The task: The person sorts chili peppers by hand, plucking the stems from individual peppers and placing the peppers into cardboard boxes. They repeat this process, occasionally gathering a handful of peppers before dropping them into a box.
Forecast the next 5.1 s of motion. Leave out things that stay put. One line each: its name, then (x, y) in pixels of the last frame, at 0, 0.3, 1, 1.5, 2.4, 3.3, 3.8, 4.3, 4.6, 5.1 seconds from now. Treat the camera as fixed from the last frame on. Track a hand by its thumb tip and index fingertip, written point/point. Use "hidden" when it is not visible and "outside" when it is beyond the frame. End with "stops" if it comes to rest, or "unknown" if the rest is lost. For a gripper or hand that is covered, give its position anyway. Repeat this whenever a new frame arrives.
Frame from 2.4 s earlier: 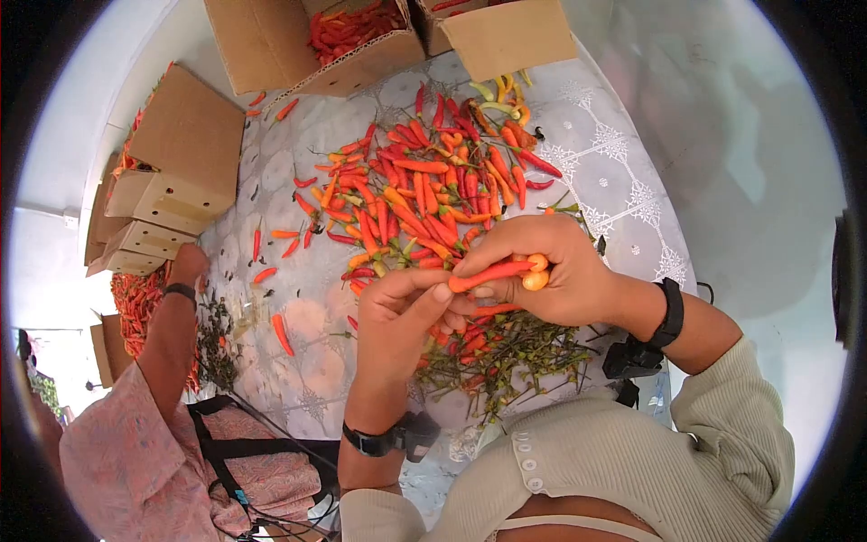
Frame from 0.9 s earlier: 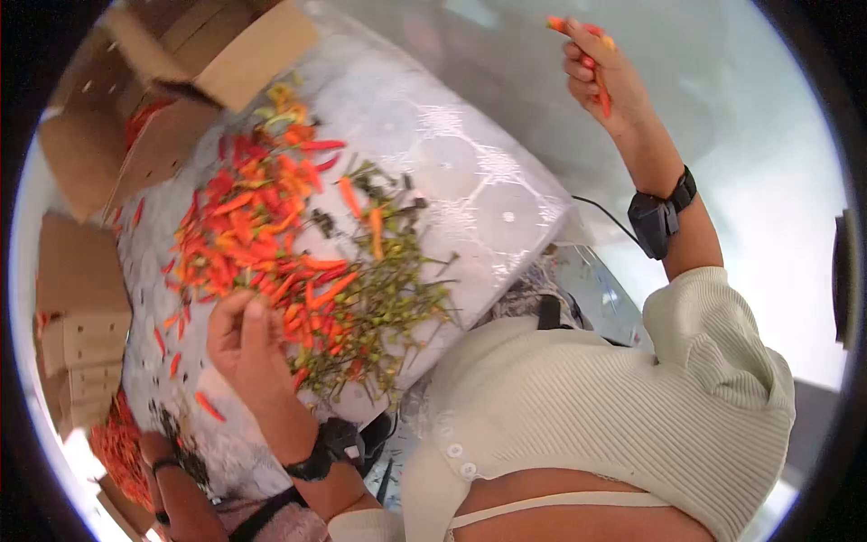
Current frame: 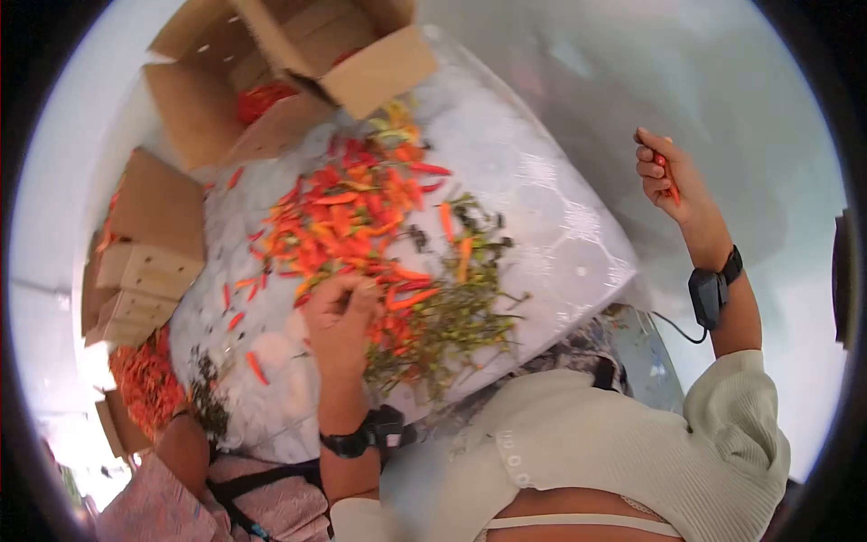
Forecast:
handful of red and orange chili peppers: (667, 173) (481, 138) (434, 150) (414, 154) (355, 181) hidden hidden hidden hidden hidden
left hand: (366, 284)/(368, 283) (352, 278)/(352, 271) (358, 279)/(358, 270) (346, 269)/(361, 275) (343, 278)/(356, 279) (349, 284)/(355, 278) (341, 279)/(345, 278) (310, 278)/(296, 266) (293, 277)/(282, 270) (333, 276)/(336, 279)
right hand: (640, 127)/(643, 140) (441, 106)/(439, 126) (445, 96)/(396, 132) (420, 101)/(373, 138) (344, 141)/(311, 171) unknown

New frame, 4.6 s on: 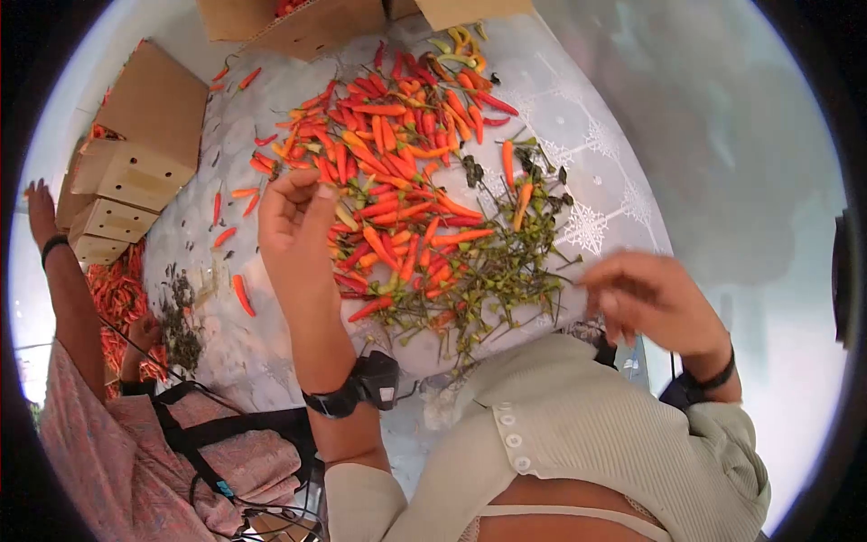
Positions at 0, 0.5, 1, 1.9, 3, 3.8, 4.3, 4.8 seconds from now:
blemished yellow-orange chili pepper: (522, 205) (522, 205) (522, 205) (522, 205) (441, 137) (437, 162) (434, 170) hidden
left hand: (326, 187)/(311, 175) (386, 191)/(385, 197) (420, 216)/(412, 210) (424, 212)/(419, 208) (415, 194)/(405, 184) (420, 191)/(420, 195) (427, 204)/(423, 206) (403, 222)/(409, 208)
right hand: (603, 307)/(583, 289) (665, 310)/(666, 311) (657, 314)/(661, 297) (717, 435)/(703, 441) (431, 153)/(425, 138) (434, 186)/(425, 174) (436, 183)/(431, 194) (731, 137)/(721, 139)

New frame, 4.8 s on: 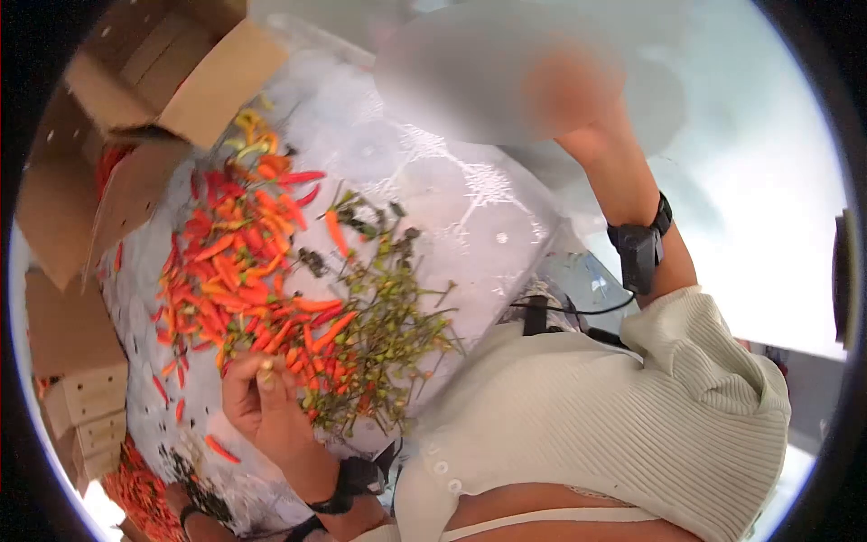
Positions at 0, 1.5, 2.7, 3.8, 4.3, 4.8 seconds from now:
handful of red and orange chili peppers: hidden hidden (269, 331) (253, 296) (252, 303) (283, 248)
left hand: (263, 375)/(262, 358) (239, 360)/(223, 345) (257, 345)/(253, 344) (222, 353)/(219, 340) (262, 342)/(254, 340) (222, 373)/(213, 365)
right hand: (561, 46)/(550, 56) (306, 308)/(297, 289) (274, 345)/(258, 333) (257, 334)/(256, 309) (240, 336)/(242, 323) (249, 252)/(260, 266)

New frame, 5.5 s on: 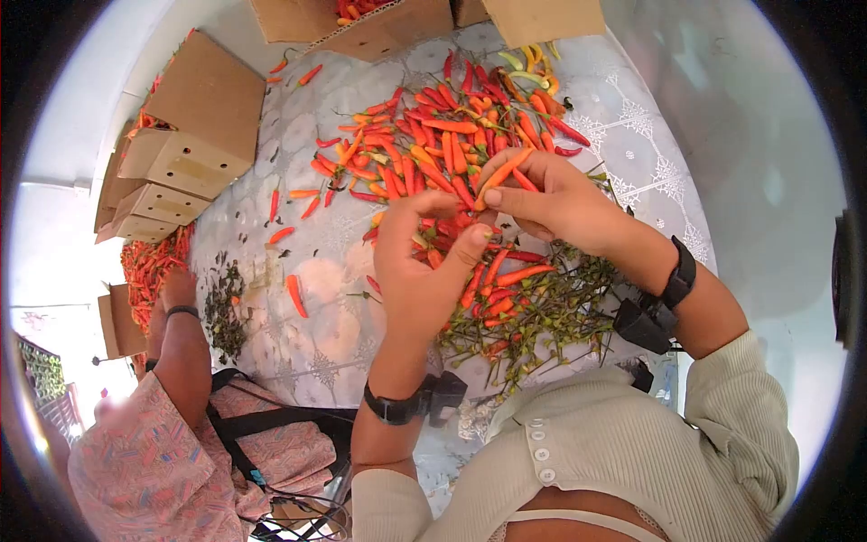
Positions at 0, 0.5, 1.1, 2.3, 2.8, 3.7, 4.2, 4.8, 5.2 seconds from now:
handful of red and orange chili peppers: (515, 176) (508, 190) (498, 198) (531, 175) (522, 184) (513, 200) (528, 222) (531, 210) (526, 216)
plump red chili pepper: hidden hidden hidden (472, 210) (491, 201) (505, 195) hidden hidden hidden
left hand: (477, 227)/(447, 204) (479, 232)/(463, 222) (492, 243)/(468, 238) (461, 221)/(443, 203) (481, 224)/(470, 219) (492, 238)/(472, 238) (499, 251)/(484, 251) (470, 248)/(454, 209) (476, 245)/(464, 228)
right hand: (485, 196)/(481, 190) (475, 218)/(475, 214) (478, 200)/(483, 229) (501, 165)/(487, 177) (502, 194)/(471, 198) (479, 207)/(484, 225) (493, 186)/(507, 222) (499, 183)/(493, 197) (492, 195)/(487, 204)

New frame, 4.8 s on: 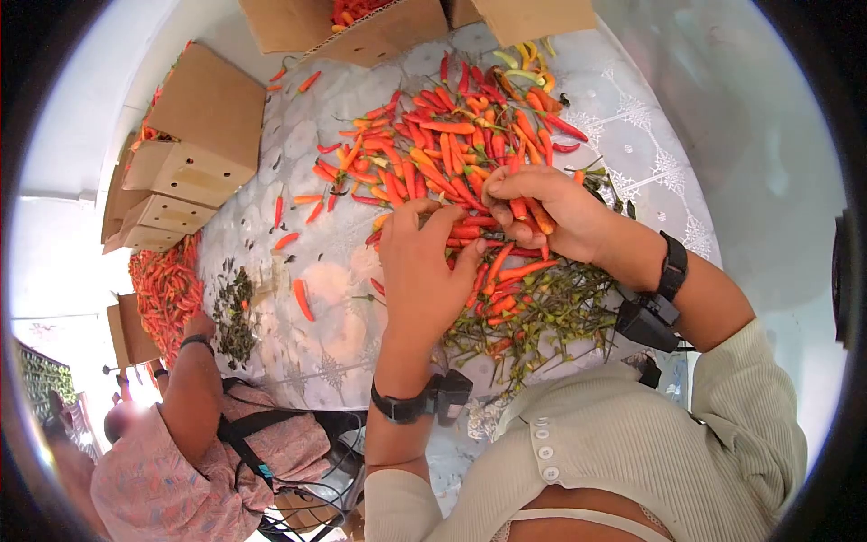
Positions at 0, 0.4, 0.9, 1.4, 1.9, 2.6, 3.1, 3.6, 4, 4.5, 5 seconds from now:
handful of red and orange chili peppers: (528, 209) (524, 215) (524, 213) (505, 203) (521, 176) (512, 222) (533, 208) (525, 208) (524, 208) (517, 198) (523, 183)
red chili pepper: hidden hidden (475, 236) (473, 222) (480, 209) (505, 216) hidden hidden hidden hidden hidden
small orange-red chili pepper: hidden hidden hidden hidden hidden hidden hidden hidden hidden (460, 223) (478, 210)
left hand: (471, 248)/(453, 210) (476, 245)/(464, 228) (469, 244)/(460, 220) (475, 226)/(460, 209) (477, 226)/(464, 222) (496, 261)/(486, 261) (456, 243)/(450, 225) (478, 256)/(470, 230) (476, 252)/(473, 239) (473, 231)/(452, 215) (472, 226)/(460, 223)
right hand: (496, 183)/(491, 197) (489, 195)/(485, 204) (487, 195)/(482, 197) (469, 222)/(474, 214) (486, 174)/(493, 181) (483, 205)/(512, 252) (494, 165)/(513, 195) (494, 171)/(489, 184) (493, 176)/(484, 179) (480, 200)/(481, 200) (486, 184)/(490, 188)

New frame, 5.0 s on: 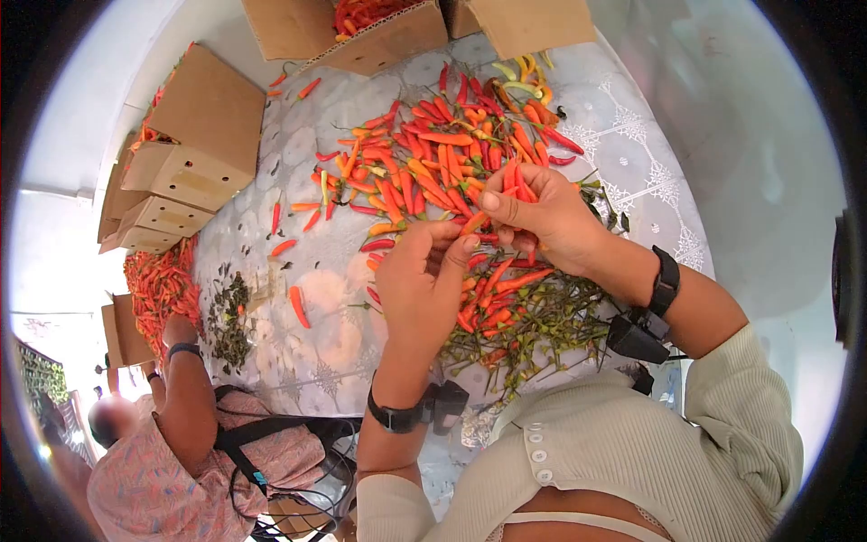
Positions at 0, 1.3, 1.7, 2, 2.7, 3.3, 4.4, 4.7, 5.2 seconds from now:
handful of red and orange chili peppers: (519, 196) (526, 223) (526, 221) (528, 220) (526, 218) (509, 213) (518, 237) (532, 222) (524, 217)
left hand: (469, 238)/(457, 234) (442, 241)/(436, 243) (438, 239)/(418, 218) (434, 247)/(422, 229) (418, 227)/(416, 221) (475, 247)/(470, 239) (480, 256)/(474, 256) (456, 249)/(446, 239) (474, 273)/(465, 258)
right hand: (483, 197)/(487, 200) (493, 182)/(500, 215) (496, 201)/(491, 198) (497, 197)/(491, 194) (496, 201)/(486, 197) (472, 228)/(477, 226) (482, 227)/(484, 242) (495, 176)/(500, 209) (487, 185)/(480, 198)

